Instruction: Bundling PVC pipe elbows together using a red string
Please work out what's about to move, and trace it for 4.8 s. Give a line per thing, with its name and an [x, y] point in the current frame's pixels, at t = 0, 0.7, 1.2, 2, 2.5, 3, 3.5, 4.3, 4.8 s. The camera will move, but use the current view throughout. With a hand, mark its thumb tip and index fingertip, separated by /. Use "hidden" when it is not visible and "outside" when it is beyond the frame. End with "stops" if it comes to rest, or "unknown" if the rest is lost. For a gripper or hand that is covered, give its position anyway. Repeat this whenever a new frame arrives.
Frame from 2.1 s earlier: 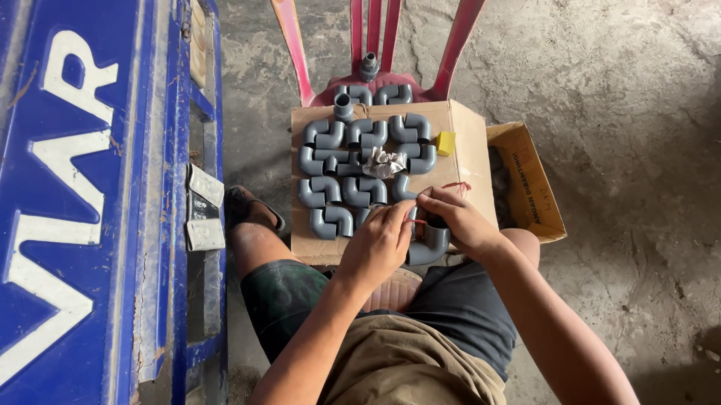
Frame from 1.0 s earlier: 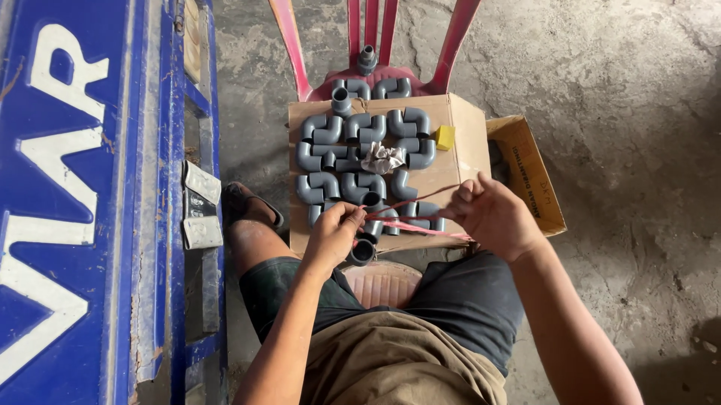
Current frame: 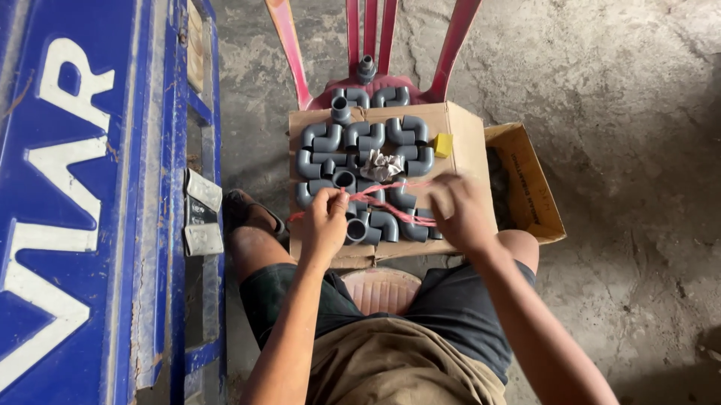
red string with gray PVC elbows threaded on it: [354, 206] [355, 190] [370, 174] [381, 169] [366, 163] [391, 177] [405, 173] [401, 144] [366, 168]
left hand: [344, 193]/[346, 196] [344, 176]/[347, 180] [358, 148]/[360, 151] [374, 143]/[377, 147] [354, 134]/[363, 131] [380, 164]/[393, 153] [359, 168]/[372, 152] [392, 138]/[394, 141] [365, 122]/[379, 129]
right hand: [431, 198]/[442, 175] [468, 170]/[480, 174] [401, 172]/[399, 166] [392, 166]/[408, 144] [455, 168]/[490, 142] [408, 145]/[409, 166] [411, 130]/[411, 153] [483, 99]/[476, 122] [492, 114]/[485, 131]

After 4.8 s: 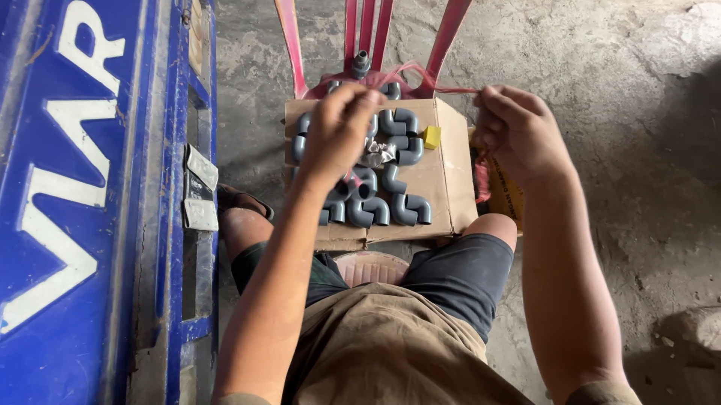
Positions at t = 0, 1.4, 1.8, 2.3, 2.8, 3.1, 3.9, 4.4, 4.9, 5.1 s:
red string with gray PVC elbows threaded on it: [370, 141] [372, 183] [336, 109] [388, 192] [348, 127] [385, 205] [351, 196] [356, 162] [345, 159] [344, 165]
left hand: [371, 96]/[382, 105] [375, 106]/[377, 117] [380, 102]/[359, 72] [394, 115]/[397, 127] [334, 96]/[317, 66] [396, 142]/[392, 117] [351, 134]/[360, 155] [363, 120]/[370, 117] [349, 128]/[358, 130] [348, 139]/[358, 140]
right hand: [483, 93]/[477, 109] [450, 118]/[443, 132] [490, 106]/[480, 121] [456, 119]/[448, 130] [492, 128]/[496, 141] [398, 127]/[384, 127] [393, 136]/[388, 135] [377, 126]/[377, 122] [382, 197]/[403, 185] [387, 190]/[405, 186]

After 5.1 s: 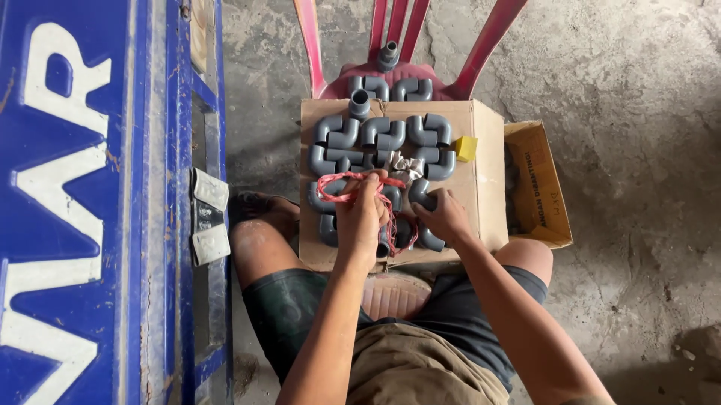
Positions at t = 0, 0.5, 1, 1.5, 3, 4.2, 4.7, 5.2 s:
red string with gray PVC elbows threaded on it: [370, 205] [367, 208] [366, 225] [366, 227] [377, 239] [368, 237] [368, 237] [371, 257]
gray PVC elbow: [421, 196] [401, 193] [377, 193] [378, 204] [423, 246] [402, 247] [408, 240] [410, 240]
crumpled white rag: [404, 168] [404, 168] [404, 170] [421, 173] [434, 208] [416, 244] [412, 242] [423, 221]
left hand: [375, 175]/[387, 175] [386, 191]/[395, 200] [366, 185]/[382, 193] [365, 194]/[391, 214] [409, 230]/[425, 207] [393, 224]/[414, 230] [402, 239]/[417, 229] [392, 224]/[399, 211]
right hand: [411, 206]/[430, 199] [399, 214]/[403, 201] [405, 182]/[415, 161] [420, 184]/[424, 165] [439, 263]/[436, 212] [426, 302]/[422, 243] [430, 277]/[430, 240] [433, 242]/[416, 227]

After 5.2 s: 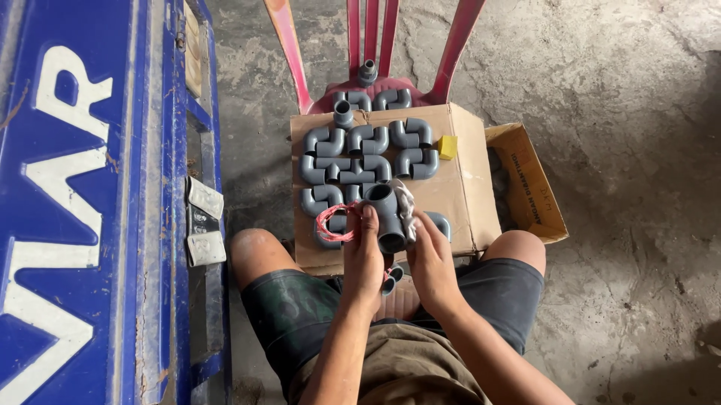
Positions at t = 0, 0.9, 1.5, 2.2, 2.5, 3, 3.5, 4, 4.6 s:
red string with gray PVC elbows threaded on it: [353, 239] [355, 232] [355, 232] [359, 243] [361, 228] [354, 223] [376, 223] [351, 221] [363, 227]
gray PVC elbow: [386, 217] [403, 239] [393, 237] [393, 230] [401, 221] [389, 236] [392, 253] [385, 213] [385, 220]
crumpled white rag: [406, 209] [394, 209] [385, 204] [429, 198] [445, 195] [409, 220] [410, 235] [410, 208] [403, 219]
left hand: [368, 203]/[377, 195] [407, 220]/[409, 206] [391, 218]/[398, 209] [384, 205]/[397, 222] [419, 225]/[413, 213] [421, 231]/[401, 217] [389, 220]/[398, 249] [381, 216]/[386, 214] [365, 202]/[395, 232]
right hand: [412, 222]/[395, 210] [409, 204]/[387, 191] [401, 210]/[379, 187] [412, 213]/[395, 208] [459, 186]/[453, 174] [431, 235]/[412, 220] [419, 218]/[413, 239] [410, 219]/[401, 216] [393, 229]/[407, 229]

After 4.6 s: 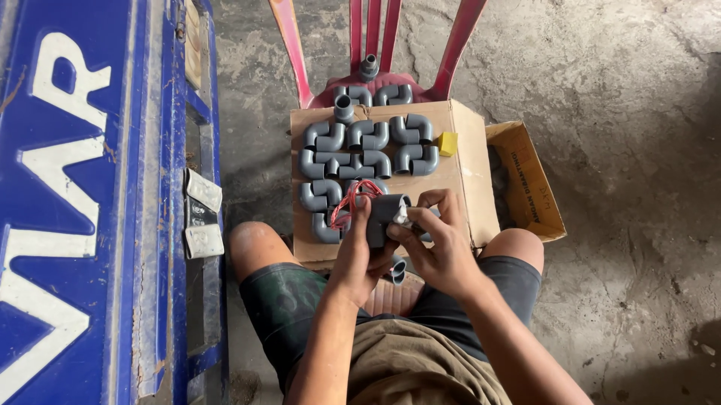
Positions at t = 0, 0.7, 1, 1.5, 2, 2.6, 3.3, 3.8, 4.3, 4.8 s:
red string with gray PVC elbows threaded on it: [363, 223] [354, 207] [365, 216] [363, 212] [379, 244] [374, 208] [368, 213] [361, 223] [380, 245] [353, 225]
gray PVC elbow: [385, 216] [389, 214] [380, 224] [381, 222] [385, 231] [396, 227] [392, 221] [397, 208] [394, 210] [402, 223]
crumpled white rag: [403, 215] [410, 215] [416, 224] [419, 227] [415, 221] [422, 227] [421, 202] [408, 227] [404, 181] [414, 202]
left hand: [365, 197]/[394, 228] [371, 196]/[393, 222] [390, 212]/[383, 228] [401, 222]/[386, 226] [376, 204]/[396, 250] [388, 199]/[401, 229] [387, 190]/[396, 234] [389, 189]/[395, 225] [384, 179]/[400, 227] [395, 201]/[401, 243]
right hand: [393, 225]/[407, 225] [395, 220]/[408, 229] [409, 195]/[400, 210] [411, 192]/[405, 215] [420, 231]/[420, 235] [415, 245]/[423, 246] [420, 229]/[427, 228] [404, 225]/[422, 241] [429, 209]/[418, 207] [416, 220]/[414, 222]

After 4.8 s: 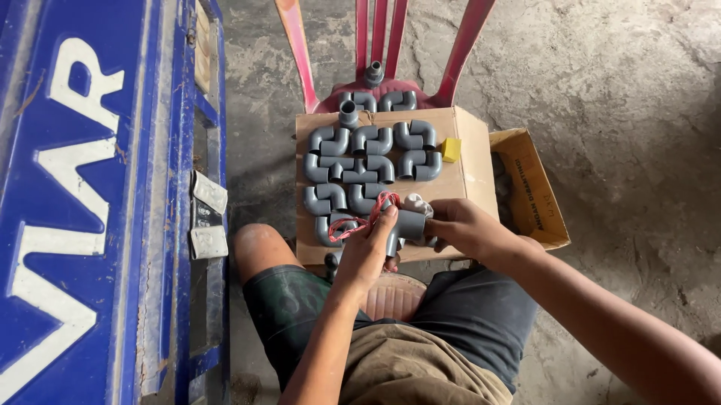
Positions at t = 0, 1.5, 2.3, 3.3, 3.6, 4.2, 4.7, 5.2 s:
red string with gray PVC elbows threaded on it: [356, 228] [387, 253] [385, 252] [369, 212] [362, 224] [369, 230] [356, 219] [362, 214]
gray PVC elbow: [404, 227] [393, 235] [384, 217] [391, 202] [373, 202] [385, 206] [392, 215] [386, 202]
crumpled white rag: [417, 207] [403, 231] [430, 213] [416, 214] [401, 215] [413, 208] [422, 238] [410, 219]
left hand: [398, 205]/[403, 247] [395, 202]/[400, 240] [365, 199]/[397, 233] [394, 196]/[402, 229] [374, 197]/[384, 229] [394, 210]/[391, 236] [405, 222]/[391, 202] [406, 207]/[398, 203]
right hand: [418, 224]/[417, 226] [414, 242]/[412, 236] [438, 219]/[437, 211] [418, 224]/[416, 191] [417, 230]/[397, 200] [415, 217]/[417, 212] [407, 224]/[404, 244] [414, 219]/[413, 221]

